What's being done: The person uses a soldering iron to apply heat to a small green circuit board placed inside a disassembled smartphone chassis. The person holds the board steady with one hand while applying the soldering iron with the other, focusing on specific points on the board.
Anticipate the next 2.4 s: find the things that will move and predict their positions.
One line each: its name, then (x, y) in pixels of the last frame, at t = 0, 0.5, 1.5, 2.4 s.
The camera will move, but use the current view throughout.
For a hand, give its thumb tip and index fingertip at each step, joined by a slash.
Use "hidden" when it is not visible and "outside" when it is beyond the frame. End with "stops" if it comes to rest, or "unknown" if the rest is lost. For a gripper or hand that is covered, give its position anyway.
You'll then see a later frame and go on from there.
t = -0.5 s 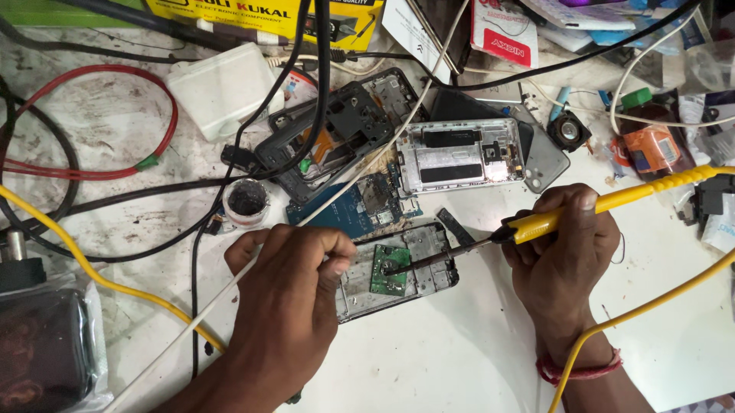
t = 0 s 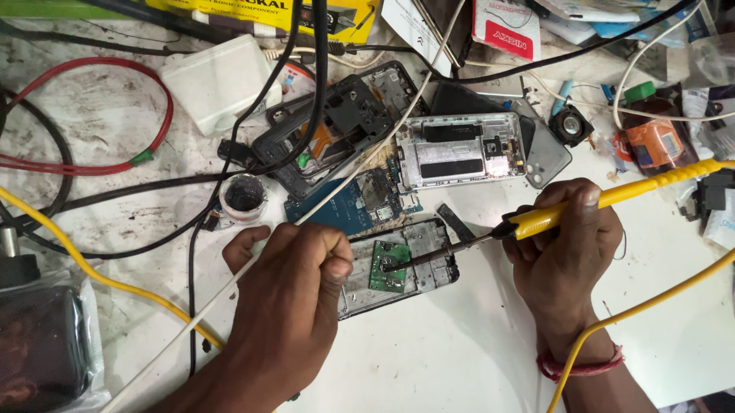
left hand: (338, 262)/(344, 259) (364, 270)/(354, 273) (353, 299)/(367, 289) (353, 299)/(364, 290)
right hand: (598, 189)/(543, 210) (610, 195)/(544, 215) (623, 193)/(555, 211) (607, 201)/(555, 222)

